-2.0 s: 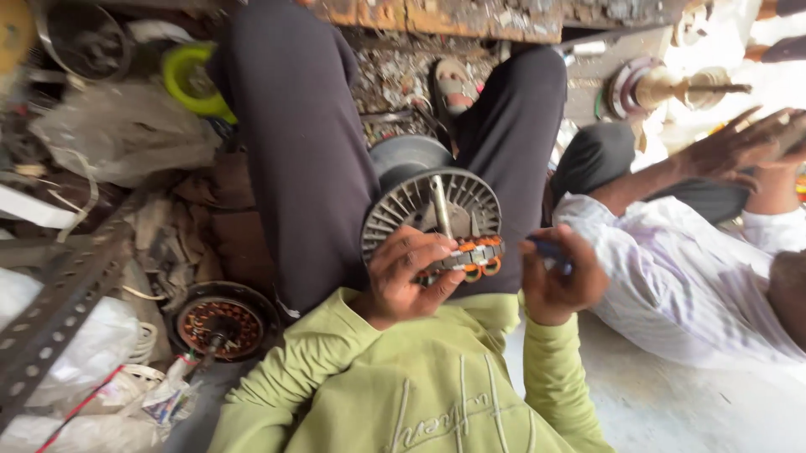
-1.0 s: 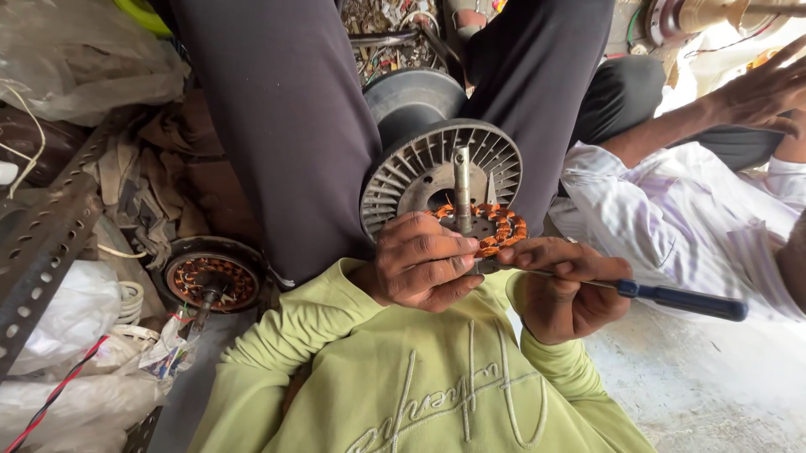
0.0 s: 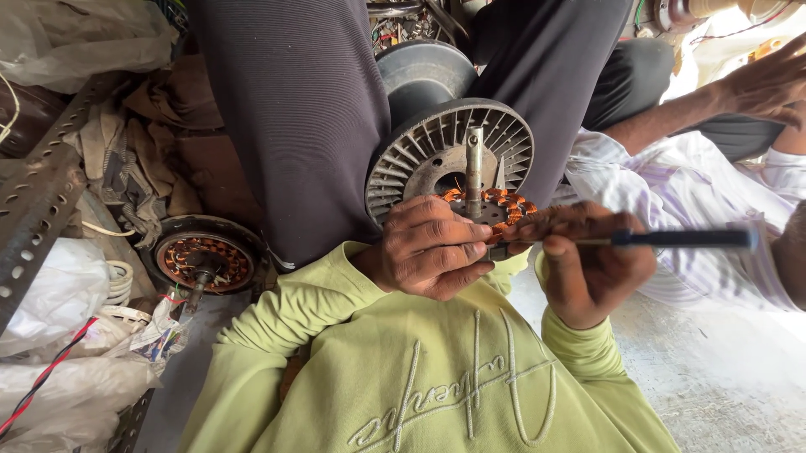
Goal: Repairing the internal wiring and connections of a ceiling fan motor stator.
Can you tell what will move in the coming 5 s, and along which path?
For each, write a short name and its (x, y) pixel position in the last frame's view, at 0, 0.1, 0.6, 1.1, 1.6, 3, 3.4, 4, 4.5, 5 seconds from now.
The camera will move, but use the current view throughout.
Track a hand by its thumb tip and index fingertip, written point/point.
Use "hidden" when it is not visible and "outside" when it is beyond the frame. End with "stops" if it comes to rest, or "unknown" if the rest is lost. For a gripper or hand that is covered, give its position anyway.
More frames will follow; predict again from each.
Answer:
blue-handled screwdriver: (623, 239) (625, 235) (645, 243) (648, 255) (625, 322) (607, 332) (651, 258) (643, 276) (612, 333) (652, 248)
right hand: (558, 245)/(590, 228) (555, 233)/(571, 225) (593, 247)/(595, 232) (591, 256)/(601, 238) (560, 286)/(579, 276) (543, 269)/(558, 268) (585, 266)/(590, 245) (578, 267)/(583, 245) (545, 253)/(558, 270) (573, 258)/(585, 238)

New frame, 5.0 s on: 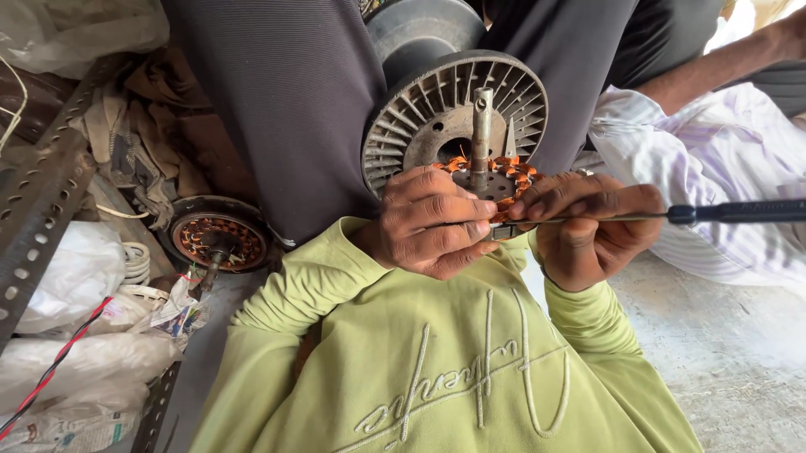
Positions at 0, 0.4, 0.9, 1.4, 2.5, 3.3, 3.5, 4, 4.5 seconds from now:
blue-handled screwdriver: (674, 215) (658, 247) (638, 287) (715, 210) (675, 229) (665, 214) (655, 232) (699, 184) (541, 123)
left hand: (494, 244)/(480, 229) (496, 248)/(486, 223) (497, 243)/(496, 211) (499, 235)/(492, 207) (502, 240)/(498, 208) (501, 242)/(499, 218) (502, 250)/(501, 219) (501, 247)/(500, 220) (504, 227)/(489, 194)
right hand: (581, 229)/(596, 205) (573, 239)/(587, 215) (544, 242)/(564, 235) (612, 216)/(623, 197) (575, 231)/(589, 212) (563, 237)/(549, 231) (562, 227)/(550, 224) (624, 218)/(627, 206) (545, 155)/(547, 151)

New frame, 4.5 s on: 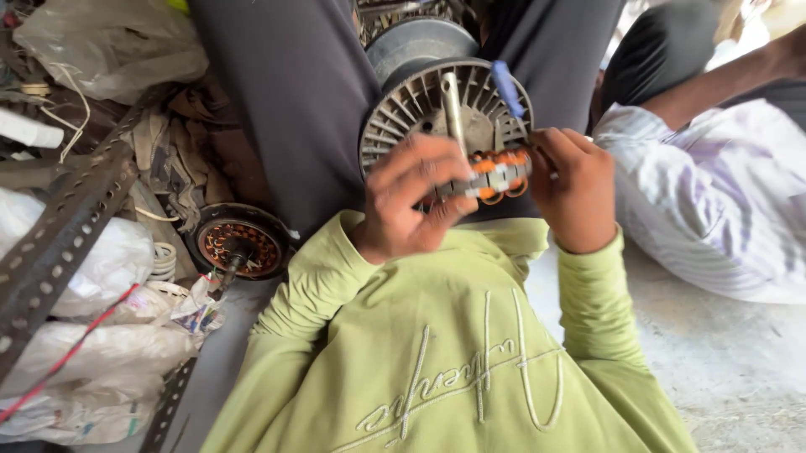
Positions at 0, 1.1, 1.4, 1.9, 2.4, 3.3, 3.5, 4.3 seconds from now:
copper-wound fan stator with steel shaft: (476, 177) (460, 160) stops
blue-handled screwdriver: (516, 111) (489, 115) stops
orange-handled scissors: (500, 143) (502, 171) (500, 229) (479, 238) (476, 240) (487, 276) (486, 278) (495, 235)
small white insulation paper piece: hidden hidden hidden hidden hidden (454, 227) (456, 236) (454, 257)
left hand: (478, 197)/(464, 169) (444, 225)/(426, 221) (435, 220)/(429, 212) (425, 216)/(420, 212) (429, 216)/(421, 212) (451, 247)/(447, 233) (459, 253)/(455, 234) (450, 266)/(454, 260)
right hand: (530, 147)/(530, 142) (498, 198)/(515, 166) (506, 257)/(500, 222) (498, 242)/(471, 249) (496, 241)/(466, 250) (504, 305)/(478, 290) (511, 306)/(478, 294) (461, 261)/(489, 236)

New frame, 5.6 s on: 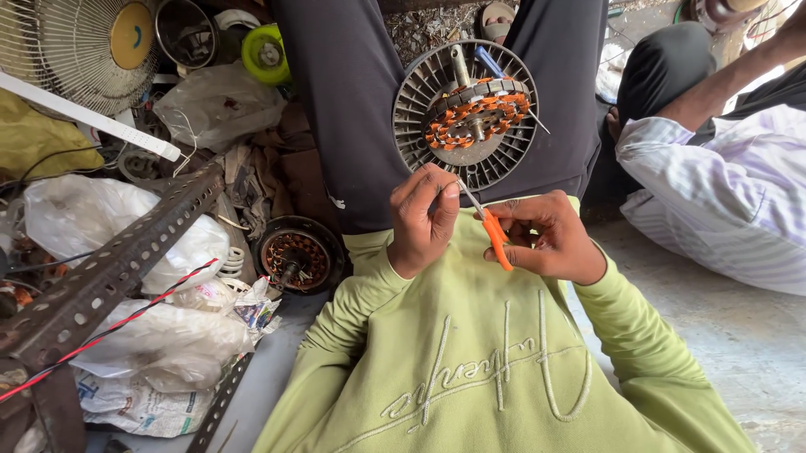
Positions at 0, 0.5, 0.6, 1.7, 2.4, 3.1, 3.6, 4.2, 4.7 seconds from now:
copper-wound fan stator with steel shaft: (477, 115) (477, 115) (477, 115) (477, 115) (460, 110) (464, 116) (467, 119) stops
orange-handled scissors: (487, 220) (490, 220) (493, 219) (470, 171) stops
small white insulation paper piece: (453, 180) (456, 180) (459, 181) (446, 169) (532, 112) (483, 116) (476, 115) (468, 111) (474, 117)
left hand: (453, 181)/(453, 185) (456, 182)/(457, 193) (460, 182)/(460, 191) (439, 162)/(434, 164) (454, 105)/(403, 70) (449, 113)/(455, 92) (458, 116)/(447, 105) (457, 121)/(444, 109) (465, 126)/(455, 103)
right hand: (496, 257)/(482, 213) (500, 251)/(485, 215) (499, 251)/(486, 215) (476, 181)/(472, 157) (483, 138)/(490, 128) (499, 113)/(492, 108) (490, 117)/(481, 105) (471, 116)/(469, 104) (477, 125)/(494, 108)

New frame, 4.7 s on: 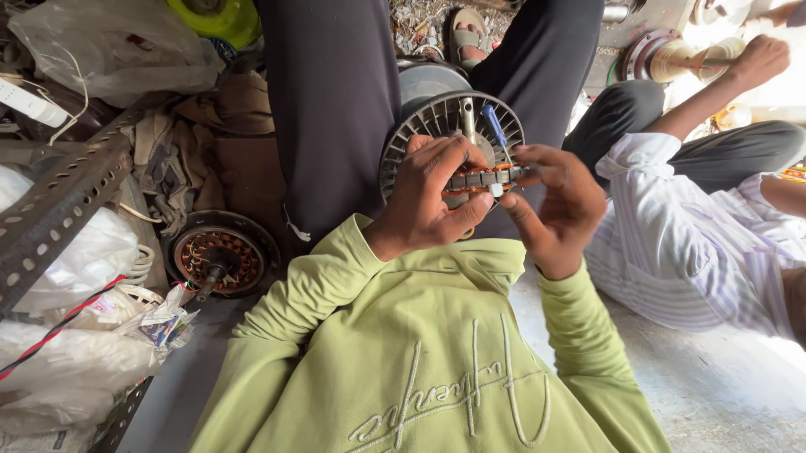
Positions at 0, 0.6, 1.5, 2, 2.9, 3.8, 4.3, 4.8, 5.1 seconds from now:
copper-wound fan stator with steel shaft: (479, 179) (476, 191) (478, 206) (482, 196) (520, 149) (476, 190) stops
small white insulation paper piece: (496, 190) (492, 197) (493, 204) (493, 208) hidden (487, 202) hidden hidden hidden
left hand: (488, 199)/(479, 171) (494, 203)/(476, 177) (490, 226)/(479, 212) (482, 207)/(482, 187) (524, 179)/(523, 157) (485, 210)/(470, 184) (485, 208)/(473, 183) stops
right hand: (497, 198)/(517, 185) (496, 197)/(510, 200) (493, 227)/(511, 232) (502, 208)/(517, 208) (539, 181)/(541, 165) (492, 210)/(512, 187) (489, 197)/(510, 193) (492, 201)/(516, 201) (496, 206)/(517, 200)

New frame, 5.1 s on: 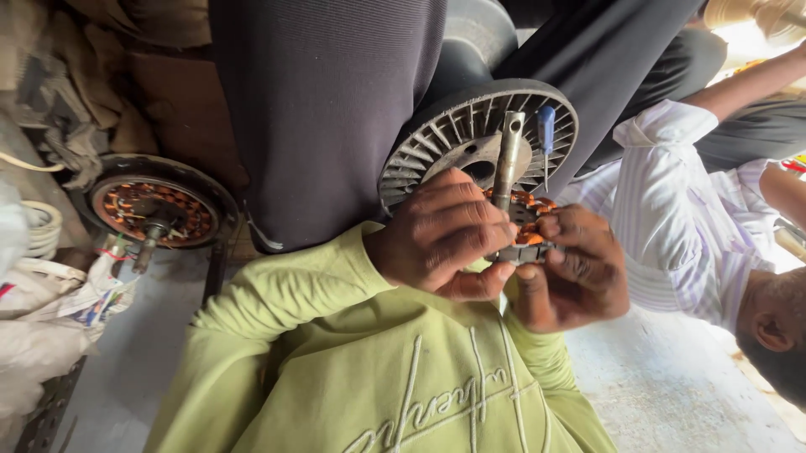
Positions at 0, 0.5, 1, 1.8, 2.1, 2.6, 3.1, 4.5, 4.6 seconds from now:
copper-wound fan stator with steel shaft: (501, 224) (509, 258) (534, 237) (534, 241) (521, 230) (512, 226) (507, 228) (504, 228) (510, 231)
blue-handled screwdriver: (547, 148) (547, 148) (547, 148) (786, 213) (692, 169) (637, 159) (615, 160) (573, 164) (571, 157)
left hand: (510, 265)/(508, 236) (514, 278)/(510, 287) (533, 263)/(563, 267) (534, 247)/(532, 253) (529, 270)/(545, 277) (513, 285)/(534, 292) (512, 283)/(530, 289) (514, 297)/(521, 285) (517, 290)/(524, 278)
right hand: (523, 263)/(552, 259) (525, 263)/(566, 256) (562, 238)/(594, 220) (735, 204)/(731, 197) (647, 198)/(642, 178) (604, 193)/(601, 178) (584, 194)/(584, 175) (549, 207)/(548, 196) (548, 206)/(549, 194)

